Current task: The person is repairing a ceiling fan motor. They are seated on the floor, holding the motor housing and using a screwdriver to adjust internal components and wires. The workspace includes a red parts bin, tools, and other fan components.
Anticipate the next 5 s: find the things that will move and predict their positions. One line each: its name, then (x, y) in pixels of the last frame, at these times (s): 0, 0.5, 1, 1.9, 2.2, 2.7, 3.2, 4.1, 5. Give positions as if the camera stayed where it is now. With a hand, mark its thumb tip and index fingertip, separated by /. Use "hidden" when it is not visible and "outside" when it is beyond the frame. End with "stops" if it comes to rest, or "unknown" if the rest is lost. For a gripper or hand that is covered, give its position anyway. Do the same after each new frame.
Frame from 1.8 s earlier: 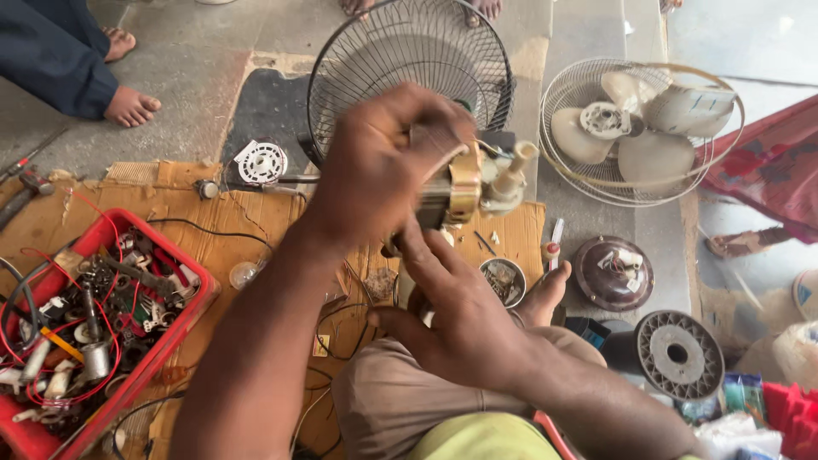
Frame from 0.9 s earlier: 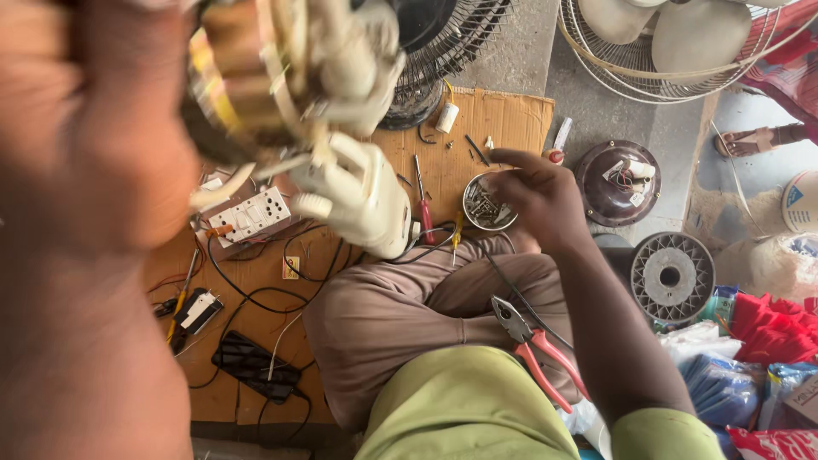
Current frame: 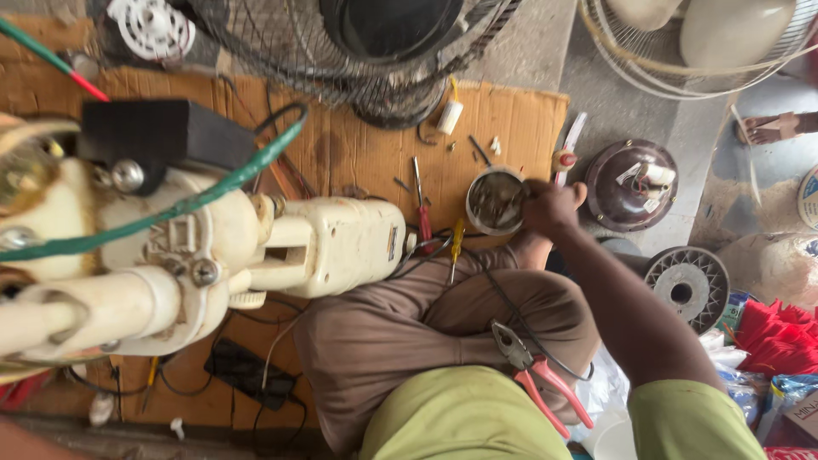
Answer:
fan motor with cream plastic stand: (115, 230) (109, 252) (53, 276) (6, 294) (14, 242) (27, 232) (66, 301) (202, 285) (217, 237)
small steel bowl of screws: (496, 201) (477, 161) stops
yellow-handled screwdriver: (456, 247) (456, 247) (457, 256) (476, 231) (476, 230) (479, 230) (447, 267) stops
left hand: (102, 179)/(152, 197) (93, 215)/(140, 224) (60, 248)/(116, 247) outside outside outside outside unknown
right hand: (526, 197)/(522, 189) (516, 165)/(517, 169) (429, 235)/(422, 219) (429, 227)/(433, 223) (428, 228)/(438, 229) (424, 232)/(437, 218) (471, 203)/(462, 191) (367, 387)/(293, 438) (320, 321)/(262, 304)

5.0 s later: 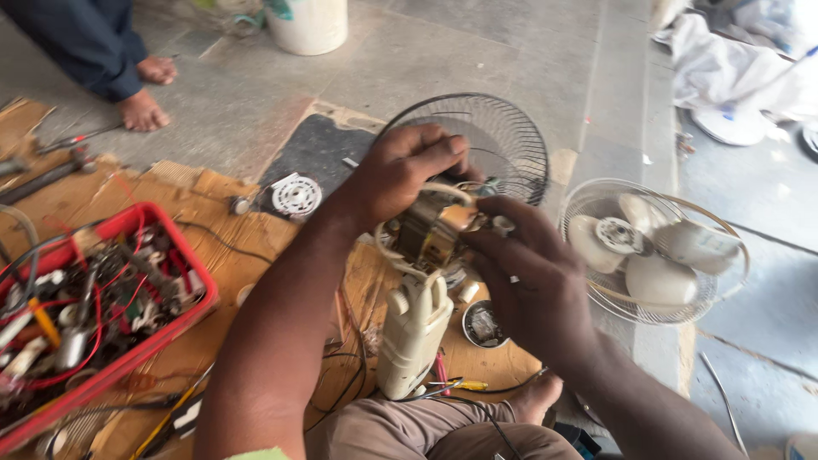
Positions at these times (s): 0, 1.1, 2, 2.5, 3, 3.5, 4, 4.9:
fan motor with cream plastic stand: (437, 230) (447, 229) (449, 225) (444, 229) (450, 224) (463, 231) (465, 229) (459, 235)
left hand: (456, 144)/(464, 168) (455, 148)/(459, 169) (466, 146)/(469, 169) (465, 144)/(474, 169) (462, 140)/(469, 161) (477, 143)/(483, 165) stops
right hand: (467, 256)/(462, 235) (469, 251)/(468, 235) (478, 239)/(482, 220) (475, 235)/(476, 220) (485, 236)/(494, 212) (476, 274)/(504, 209) (474, 277)/(496, 225) (485, 247)/(487, 227)

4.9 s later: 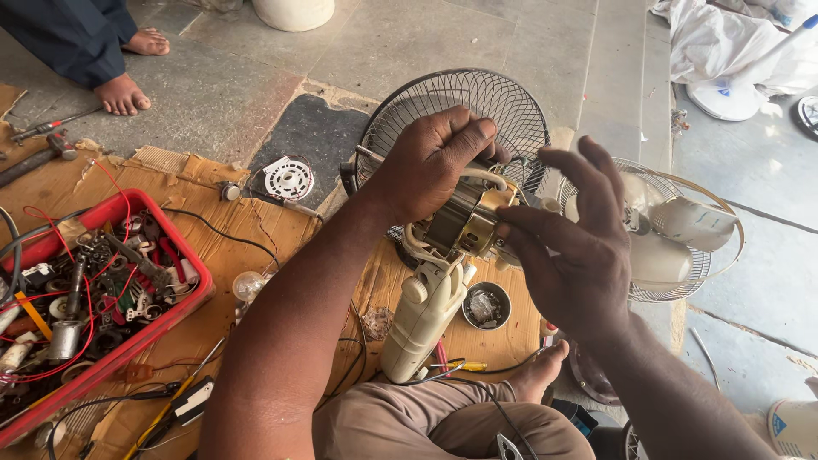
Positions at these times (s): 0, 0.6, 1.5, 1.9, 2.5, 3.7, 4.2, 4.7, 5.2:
fan motor with cream plastic stand: (470, 222) (468, 223) (469, 220) (462, 233) (488, 321) (480, 335) (476, 319) (490, 263) (478, 242)
left hand: (487, 126)/(489, 154) (486, 128)/(491, 156) (479, 129)/(485, 155) (479, 149)/(488, 172) (455, 245)/(470, 248) (463, 241)/(475, 253) (453, 229)/(463, 247) (480, 166)/(474, 195) (467, 143)/(466, 174)
right hand: (497, 234)/(502, 215) (496, 238)/(496, 220) (495, 237)/(502, 218) (486, 265)/(488, 249) (560, 298)/(542, 268) (524, 292)/(520, 295) (546, 263)/(529, 253) (525, 322)/(524, 298) (511, 281)/(512, 262)

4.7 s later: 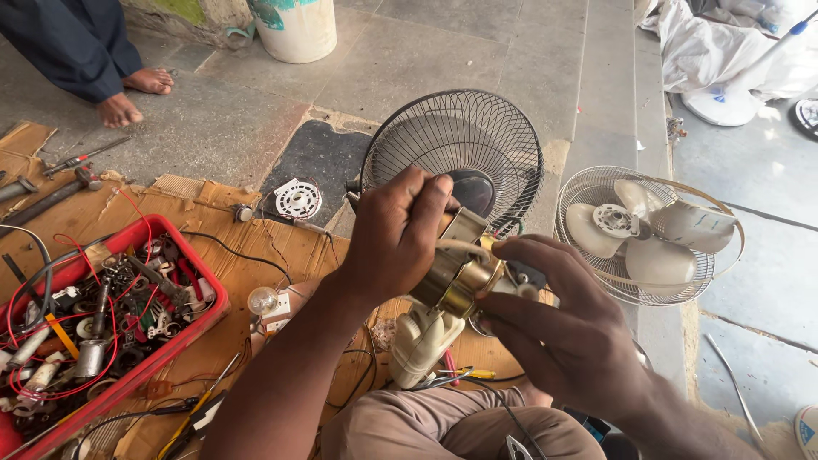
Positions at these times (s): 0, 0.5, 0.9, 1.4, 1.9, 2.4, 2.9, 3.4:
fan motor with cream plastic stand: (458, 271) (448, 252) (444, 253) (442, 249) (441, 238) (454, 219) (459, 218) (471, 205)
left hand: (445, 181)/(443, 208) (434, 161)/(437, 189) (428, 158)/(432, 187) (427, 152)/(432, 179) (421, 147)/(426, 177) (412, 149)/(409, 179) (448, 182)/(428, 164) (458, 162)/(445, 162)
right hand: (492, 325)/(488, 302) (479, 287)/(479, 269) (472, 284)/(471, 268) (466, 268)/(466, 253) (467, 256)/(470, 243) (488, 212)/(494, 201) (497, 205)/(493, 180) (462, 231)/(487, 165)

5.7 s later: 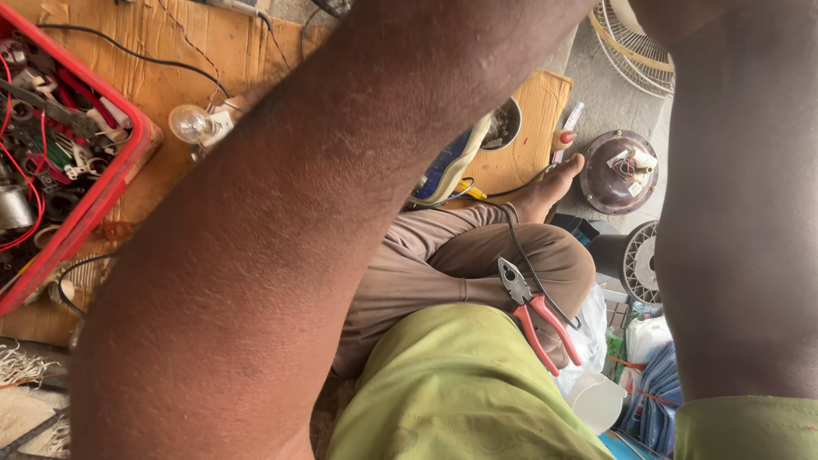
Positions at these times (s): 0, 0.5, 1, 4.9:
fan motor with cream plastic stand: hidden hidden (547, 2) outside

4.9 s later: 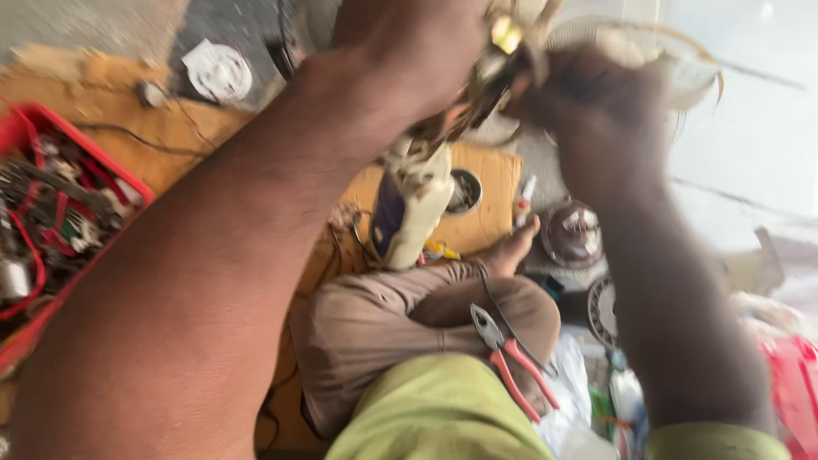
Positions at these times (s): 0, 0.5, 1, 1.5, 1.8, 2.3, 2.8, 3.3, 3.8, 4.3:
fan motor with cream plastic stand: (479, 83) (471, 98) (472, 113) (426, 103) (418, 127) (398, 82) (403, 74) (402, 76) (411, 71) (415, 75)
yellow-handled screwdriver: (441, 252) (441, 252) (441, 252) (441, 252) (441, 252) (457, 249) (633, 156) (612, 133) (522, 125) (479, 134)
left hand: outside outside/(441, 15) outside/(476, 16) (456, 30)/(450, 62) (451, 81)/(448, 113) outside/(400, 5) outside outside outside outside
right hand: (531, 95)/(527, 73) (518, 147)/(516, 92) (526, 144)/(522, 113) (565, 205)/(549, 178) (467, 251)/(470, 247) (459, 260)/(469, 249) (532, 187)/(555, 151) (508, 167)/(525, 129) (523, 147)/(521, 165) (519, 126)/(527, 130)

